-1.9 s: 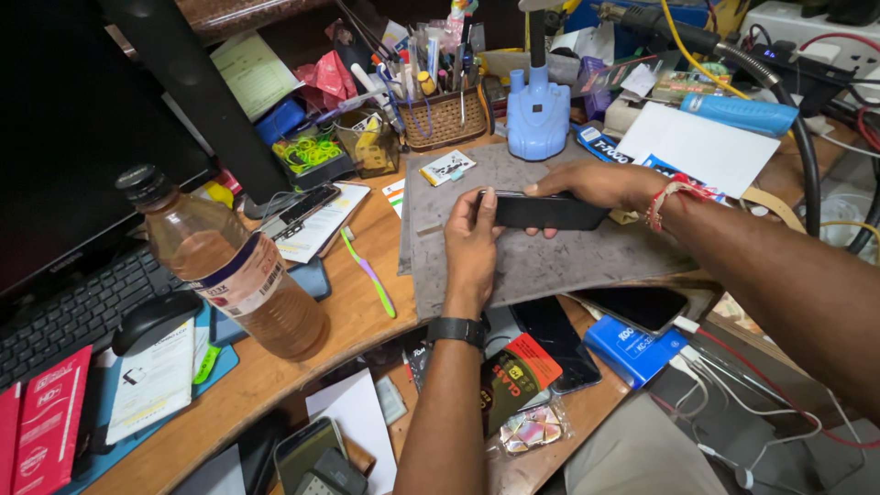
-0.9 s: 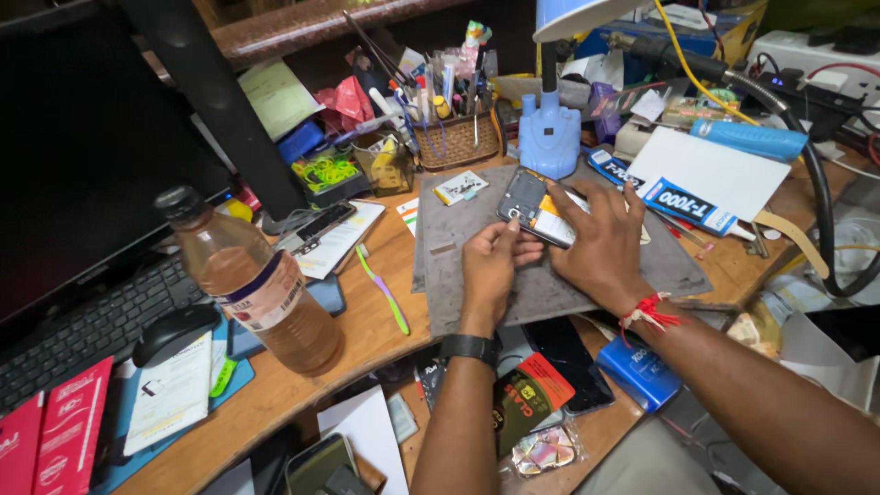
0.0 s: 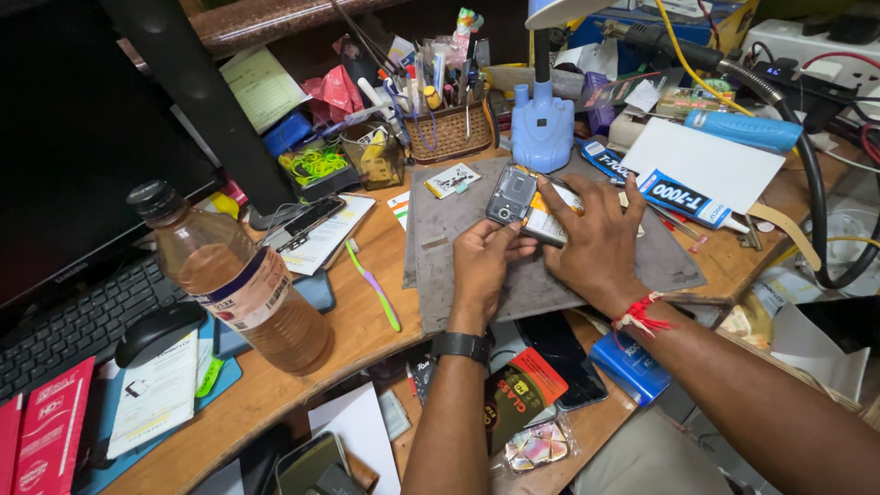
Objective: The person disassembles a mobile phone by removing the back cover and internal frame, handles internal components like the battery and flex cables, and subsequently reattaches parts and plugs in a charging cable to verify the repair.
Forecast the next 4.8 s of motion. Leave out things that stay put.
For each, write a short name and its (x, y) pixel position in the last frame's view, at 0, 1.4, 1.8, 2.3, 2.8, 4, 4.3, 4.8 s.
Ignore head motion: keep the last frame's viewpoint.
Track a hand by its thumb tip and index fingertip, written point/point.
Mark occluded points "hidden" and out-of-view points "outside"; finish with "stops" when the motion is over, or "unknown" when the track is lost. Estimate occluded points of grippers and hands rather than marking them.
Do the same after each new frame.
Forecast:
black smartphone with open back: (531, 208) (522, 221) (541, 234) (564, 234) stops
left hand: (515, 222)/(520, 223) (515, 214)/(510, 218) (537, 226)/(518, 198) (535, 228)/(532, 224) stops
right hand: (549, 241)/(538, 179) (531, 254)/(529, 197) (571, 259)/(539, 236) (555, 208)/(554, 243) (544, 215)/(555, 245) stops

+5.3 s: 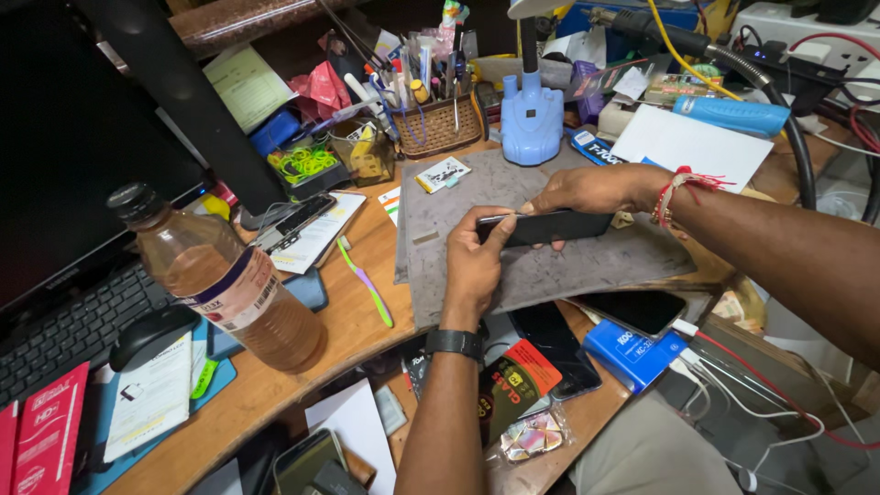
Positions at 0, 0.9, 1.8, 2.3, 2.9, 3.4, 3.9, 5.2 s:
black smartphone with open back: (545, 227) (545, 226) (545, 227) (540, 225) (522, 227) (521, 228) (542, 223) (542, 227)
right hand: (527, 209)/(535, 236) (528, 208)/(536, 237) (528, 209)/(538, 237) (546, 196)/(540, 196) (536, 220)/(534, 205) (537, 222)/(539, 213) (524, 210)/(522, 219) (524, 215)/(522, 216)

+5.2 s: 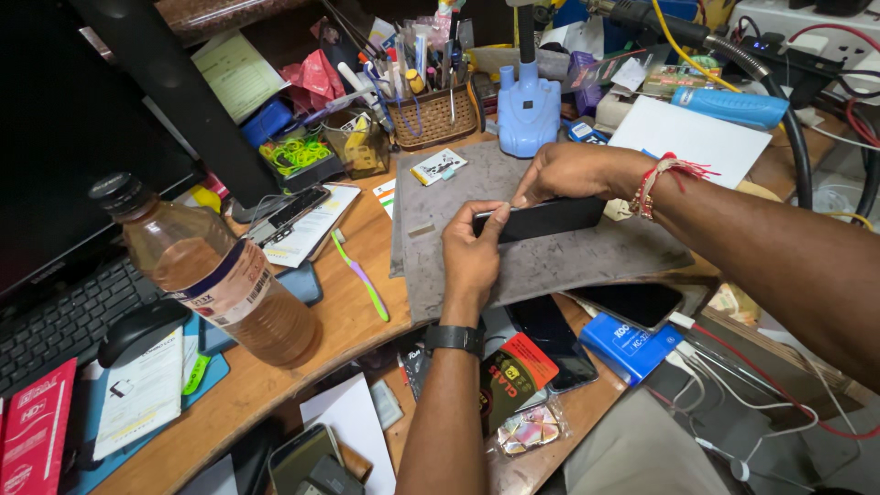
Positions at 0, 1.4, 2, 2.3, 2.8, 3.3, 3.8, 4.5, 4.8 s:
black smartphone with open back: (540, 220) (539, 220) (539, 219) (538, 220) (524, 217) (511, 219) (506, 220) (509, 224) (510, 227)
left hand: (507, 209)/(506, 207) (505, 208)/(504, 207) (505, 209)/(504, 208) (504, 209)/(503, 207) (504, 206)/(503, 205) (485, 196)/(484, 199) stops
right hand: (522, 207)/(520, 208) (523, 207)/(518, 207) (521, 206)/(517, 207) (518, 206)/(516, 208) (540, 218)/(536, 200) (524, 215)/(521, 188) (525, 215)/(510, 198) stops

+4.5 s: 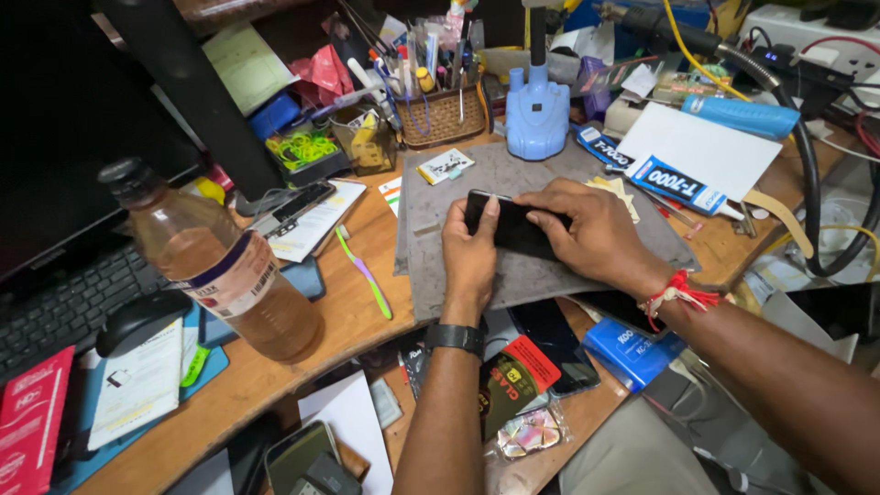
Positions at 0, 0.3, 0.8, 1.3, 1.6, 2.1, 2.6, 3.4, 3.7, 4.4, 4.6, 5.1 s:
black smartphone with open back: (518, 227) (519, 229) (540, 230) (561, 215) (559, 223) (551, 222) (580, 222) (572, 215) (571, 219) (562, 219) stops
red charging cable: (839, 39) (839, 39) (839, 39) (839, 39) (839, 39) (839, 39) (839, 39) (839, 39) outside outside outside outside
left hand: (494, 201)/(491, 204) (493, 204)/(492, 207) (500, 199)/(498, 208) (510, 205)/(477, 186) (509, 205)/(506, 183) (505, 206)/(520, 202) (590, 249)/(558, 170) (568, 244)/(588, 181) (570, 251)/(590, 188) (580, 248)/(587, 184) stops
right hand: (533, 219)/(521, 202) (533, 219)/(521, 202) (586, 244)/(591, 185) (586, 226)/(618, 181) (575, 239)/(601, 198) (570, 233)/(581, 217) (598, 221)/(611, 205) outside outside (812, 71)/(815, 59) (812, 64)/(818, 60) (667, 209)/(655, 200)

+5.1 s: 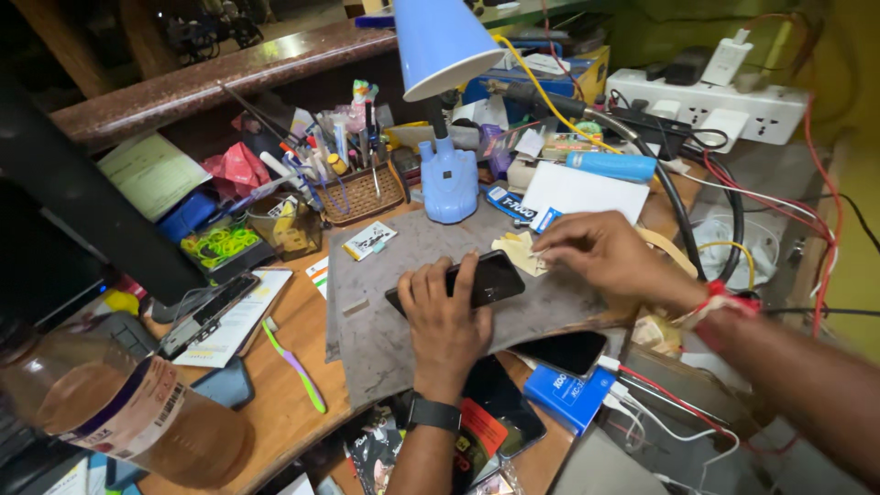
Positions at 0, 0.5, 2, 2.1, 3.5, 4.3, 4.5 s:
black smartphone with open back: (459, 282) (457, 285) (406, 255) (402, 256) (411, 259) stops
red charging cable: (729, 186) (658, 391) (506, 339) (505, 336) (519, 341) stops
left hand: (482, 303)/(470, 251) (479, 306)/(469, 253) (414, 270)/(401, 255) (410, 271)/(397, 256) (419, 275)/(405, 255) stops
right hand: (548, 256)/(537, 249) (532, 274)/(525, 268) (471, 278)/(471, 277) (471, 301)/(475, 300) (467, 309)/(475, 303) stops

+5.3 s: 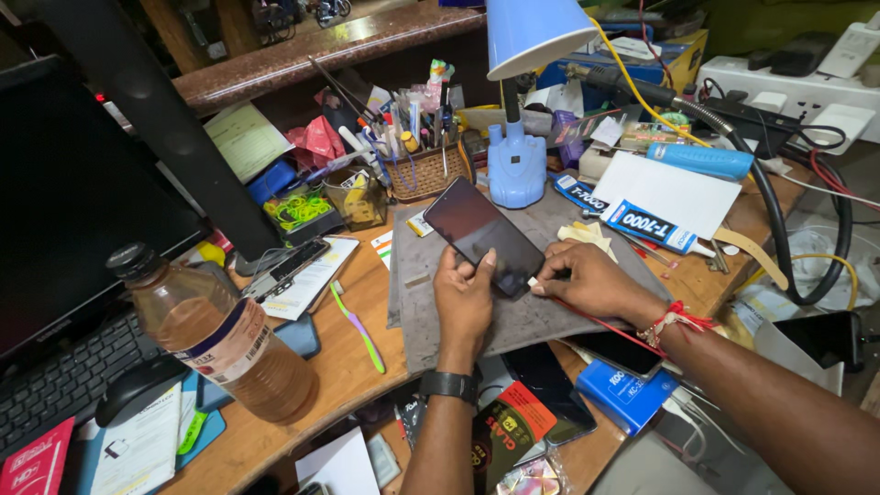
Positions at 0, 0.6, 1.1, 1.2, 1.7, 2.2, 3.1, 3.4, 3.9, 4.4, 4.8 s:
black smartphone with open back: (484, 238) (485, 237) (495, 246) (492, 247) (496, 247) (494, 250) (492, 245) (486, 249) (452, 257) (471, 266) (488, 274)
red charging cable: (600, 325) (600, 324) (607, 335) (607, 336) (614, 340) (614, 340) (613, 332) (622, 354) (564, 250) (645, 343) hidden
left hand: (494, 255)/(481, 235) (494, 256)/(482, 238) (509, 259)/(488, 239) (511, 253)/(485, 235) (485, 222)/(481, 233) (437, 227)/(468, 265) (464, 246)/(454, 243) (505, 235)/(462, 228) (449, 244)/(452, 243) (421, 256)/(472, 232) (438, 257)/(493, 236)
right hand: (535, 293)/(543, 289) (537, 294)/(546, 291) (536, 282)/(528, 269) (536, 285)/(530, 270) (538, 284)/(530, 268) (536, 285)/(527, 269) (538, 269)/(533, 249) (533, 291)/(536, 256) (562, 262)/(569, 263) (544, 260)/(539, 245) (523, 263)/(508, 219)

